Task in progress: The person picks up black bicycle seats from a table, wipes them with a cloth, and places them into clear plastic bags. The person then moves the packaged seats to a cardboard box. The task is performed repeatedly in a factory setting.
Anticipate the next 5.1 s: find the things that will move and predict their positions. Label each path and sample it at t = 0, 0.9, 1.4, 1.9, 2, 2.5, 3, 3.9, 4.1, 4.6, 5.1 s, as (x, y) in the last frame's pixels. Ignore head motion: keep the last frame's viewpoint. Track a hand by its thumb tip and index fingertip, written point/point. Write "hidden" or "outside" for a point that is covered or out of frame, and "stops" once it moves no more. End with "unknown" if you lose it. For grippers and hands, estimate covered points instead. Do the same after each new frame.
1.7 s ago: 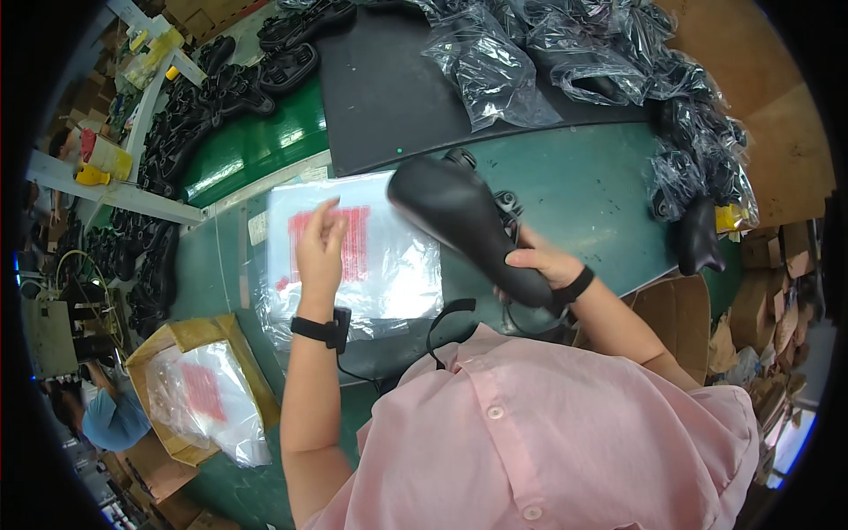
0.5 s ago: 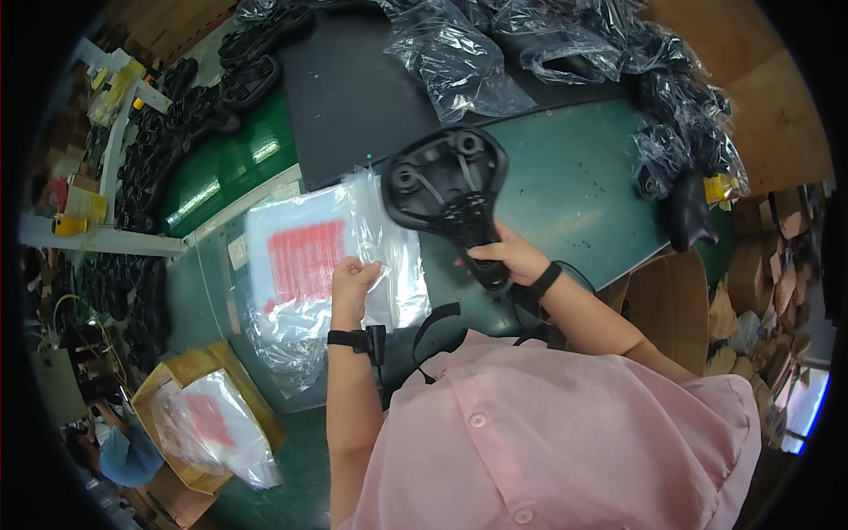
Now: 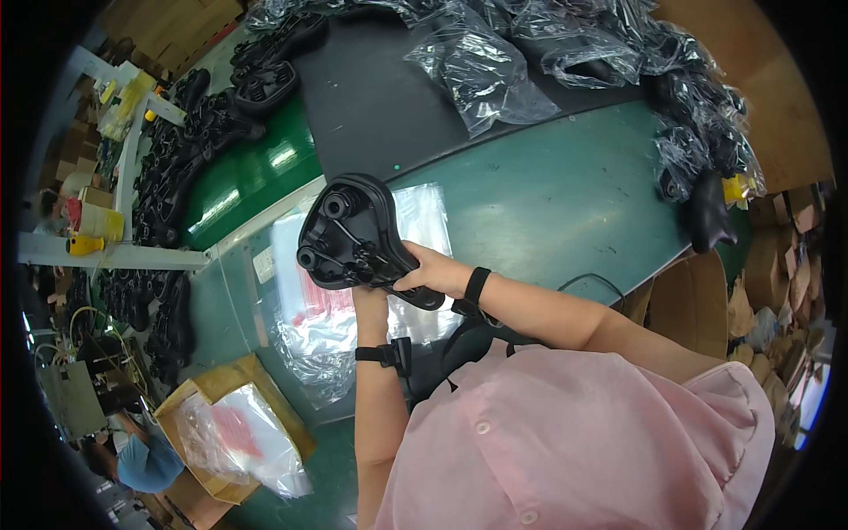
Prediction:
black bicycle seat: (360, 241) (358, 297) (377, 237) hidden hidden hidden hidden hidden hidden hidden hidden
black bicycle seat: hidden hidden (239, 160) (239, 160) (239, 160) (268, 150) (502, 227) (437, 250) (411, 247) (424, 229) (369, 256)
clear plastic bag: (371, 258) (366, 269) (390, 224) hidden hidden hidden hidden hidden hidden hidden hidden
left hand: (386, 275)/(381, 260) (306, 295)/(318, 292) (521, 353)/(532, 336) (399, 316)/(387, 295) (401, 317)/(391, 296) (390, 313)/(386, 296) (442, 298)/(408, 270) (397, 290)/(390, 286) (417, 291)/(400, 284) (393, 283)/(391, 297) (394, 296)/(391, 291)
right hand: (396, 288)/(384, 255) (423, 291)/(398, 264) (417, 268)/(419, 250) (387, 27)/(385, 27) (303, 121)/(277, 85) (307, 163)/(297, 143) (538, 224)/(496, 238) (488, 288)/(463, 258) (449, 289)/(438, 251) (472, 278)/(468, 222) (414, 297)/(400, 258)

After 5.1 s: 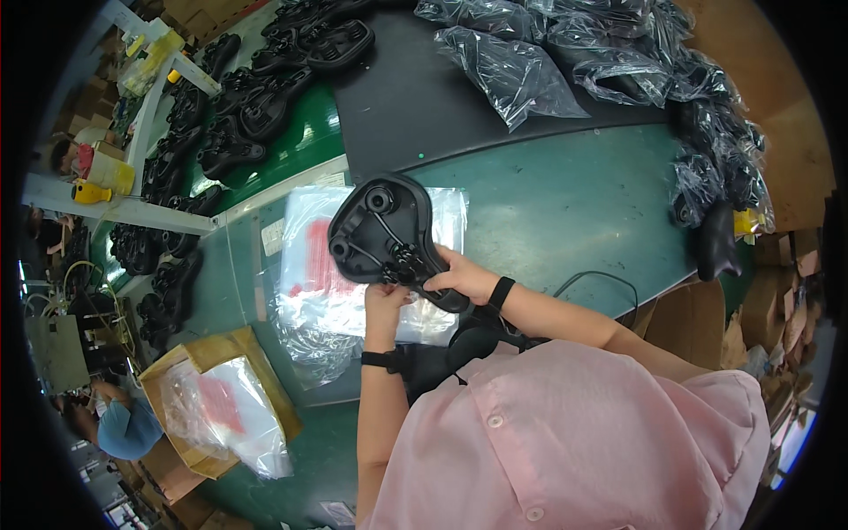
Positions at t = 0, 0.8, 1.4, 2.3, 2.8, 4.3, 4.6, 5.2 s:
black bicycle seat: (390, 238) (385, 286) (399, 228) hidden hidden hidden hidden hidden
black bicycle seat: (228, 150) (228, 150) (228, 150) (241, 157) (229, 166) (540, 223) (423, 258) (395, 285)
clear plastic bag: (371, 262) (374, 267) (395, 204) hidden hidden hidden hidden hidden
left hand: (405, 285)/(402, 279) (333, 282)/(344, 279) (389, 316)/(395, 295) (400, 309)/(396, 293) (386, 293)/(379, 273) (403, 270)/(398, 276) (381, 282)/(382, 278) (400, 296)/(405, 292)
right hand: (428, 287)/(416, 247) (454, 286)/(422, 250) (452, 281)/(435, 257) (285, 165)/(280, 143) (266, 177)/(279, 177) (518, 278)/(520, 233) (456, 290)/(446, 254) (457, 291)/(444, 267)

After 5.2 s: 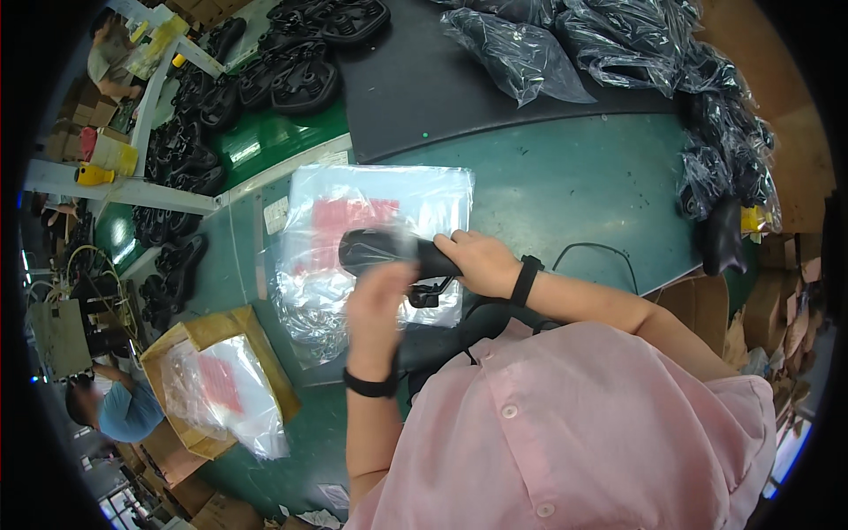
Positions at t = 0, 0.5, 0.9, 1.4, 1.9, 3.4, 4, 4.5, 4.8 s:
black bicycle seat: (395, 258) (413, 198) hidden hidden hidden hidden hidden hidden hidden
black bicycle seat: (305, 83) (305, 83) (305, 83) (307, 88) (350, 236) (543, 203) (529, 190) (409, 263) (410, 237)
clear plastic bag: (375, 241) (447, 202) hidden hidden hidden hidden hidden hidden hidden
left hand: (401, 274)/(407, 269) (562, 308)/(571, 291) (410, 296)/(399, 273) (364, 247)/(365, 239) (326, 263)/(311, 235) (469, 264)/(457, 239) (417, 251)/(413, 259) (345, 264)/(347, 259) (392, 291)/(394, 280)
right hand: (460, 271)/(447, 246) (455, 230)/(456, 202) outside (341, 86)/(354, 82) (404, 270)/(408, 269) (557, 262)/(582, 198) (539, 248)/(541, 210) (474, 269)/(456, 246) (469, 259)/(453, 230)

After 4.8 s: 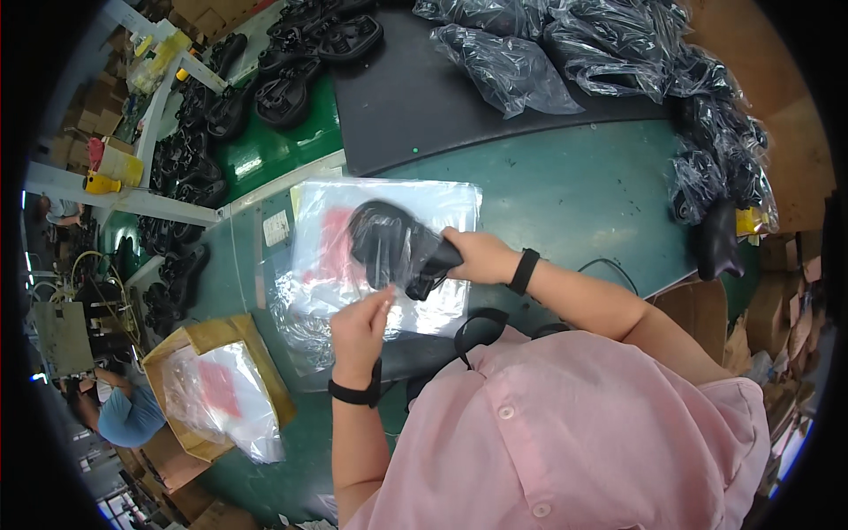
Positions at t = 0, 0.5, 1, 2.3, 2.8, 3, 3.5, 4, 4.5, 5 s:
black bicycle seat: (400, 248) (431, 190) hidden hidden hidden hidden hidden hidden hidden hidden
black bicycle seat: (284, 93) (284, 93) (284, 93) (507, 286) (689, 384) hidden hidden hidden hidden hidden
clear plastic bag: (382, 254) (461, 204) hidden hidden hidden hidden hidden hidden hidden hidden
left hand: (383, 298)/(384, 288) (546, 333)/(568, 307) (264, 160)/(267, 163) (422, 264)/(432, 241) (461, 364)/(468, 348) (443, 385)/(445, 369) (455, 442)/(451, 429) (445, 443)/(436, 424) (411, 455)/(422, 441) (412, 441)/(425, 426)
right hand: (459, 269)/(444, 241) (498, 217)/(493, 211) (436, 58)/(430, 66) (601, 279)/(581, 301) (664, 378)/(658, 375) (584, 387)/(582, 389) (596, 385)/(589, 376) (545, 369)/(538, 358) (511, 388)/(507, 377) (519, 412)/(517, 400)

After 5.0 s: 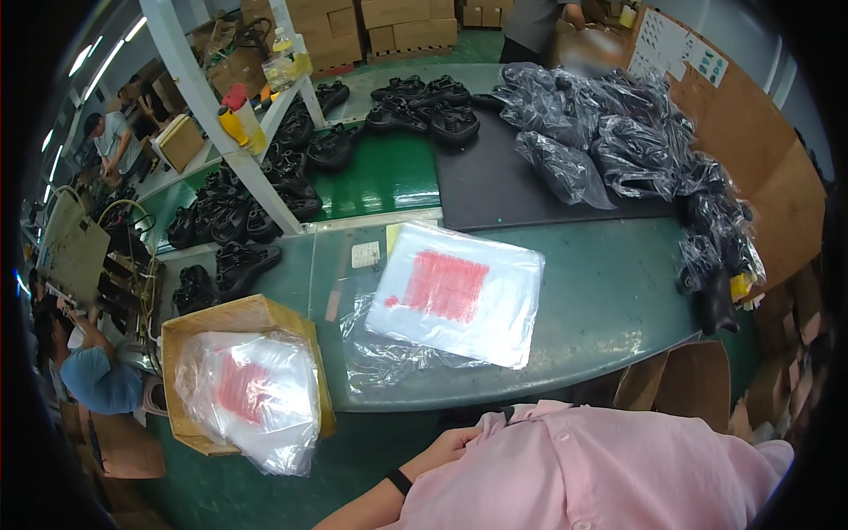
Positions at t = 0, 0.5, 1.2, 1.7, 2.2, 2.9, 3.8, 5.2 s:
black bicycle seat: (452, 123) (452, 123) (452, 123) (451, 123) (475, 199) (543, 219) (555, 271) (510, 261)
left hand: (486, 449)/(495, 438) (512, 435)/(502, 426) (495, 394)/(484, 403) (432, 123)/(421, 137) (444, 191)/(447, 190) (564, 276)/(567, 245) (490, 328)/(476, 300) (480, 299)/(481, 305)
right hand: (577, 425)/(572, 419) (602, 386)/(599, 385) (565, 373)/(568, 370) (523, 211)/(525, 218) (542, 183)/(529, 188) (593, 246)/(557, 265) (579, 311)/(590, 284) (537, 302)/(522, 294)

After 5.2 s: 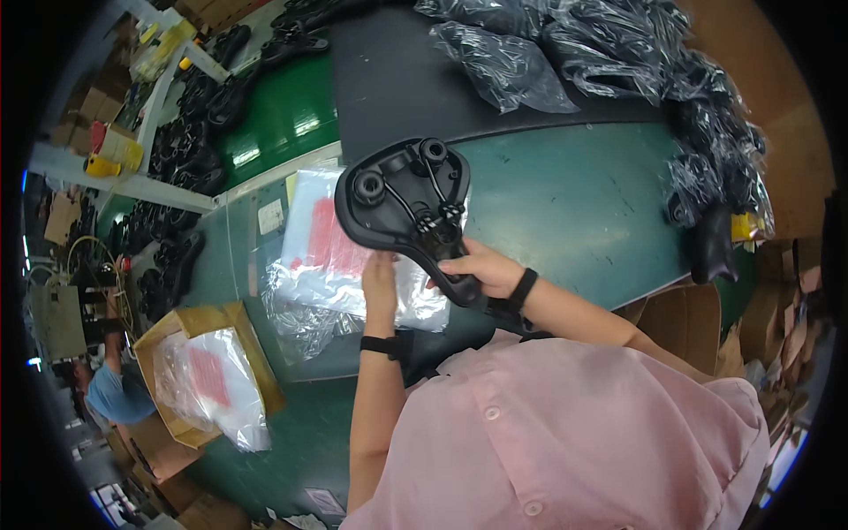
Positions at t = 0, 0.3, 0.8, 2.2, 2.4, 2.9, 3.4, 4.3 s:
black bicycle seat: (408, 209) (414, 202) (367, 274) hidden hidden hidden hidden hidden
black bicycle seat: (178, 265) (178, 265) (178, 265) (178, 265) (178, 265) (174, 263) (166, 252) (390, 223)
yellow cardboard box of plastic bags: (207, 375) (207, 375) (207, 375) (207, 375) (212, 368) (198, 355) (187, 326) (192, 340)
left hand: (388, 253)/(393, 258) (301, 285)/(307, 282) (309, 275)/(317, 263) (233, 347)/(214, 346) (268, 340)/(256, 334) (243, 304)/(239, 297) (247, 299)/(246, 295) (303, 241)/(298, 249)
right hand: (443, 266)/(431, 249) (431, 246)/(433, 225) (430, 275)/(412, 246) (226, 212)/(210, 193) (223, 231)/(216, 213) (205, 250)/(191, 233) (191, 245)/(196, 223) (464, 270)/(446, 285)

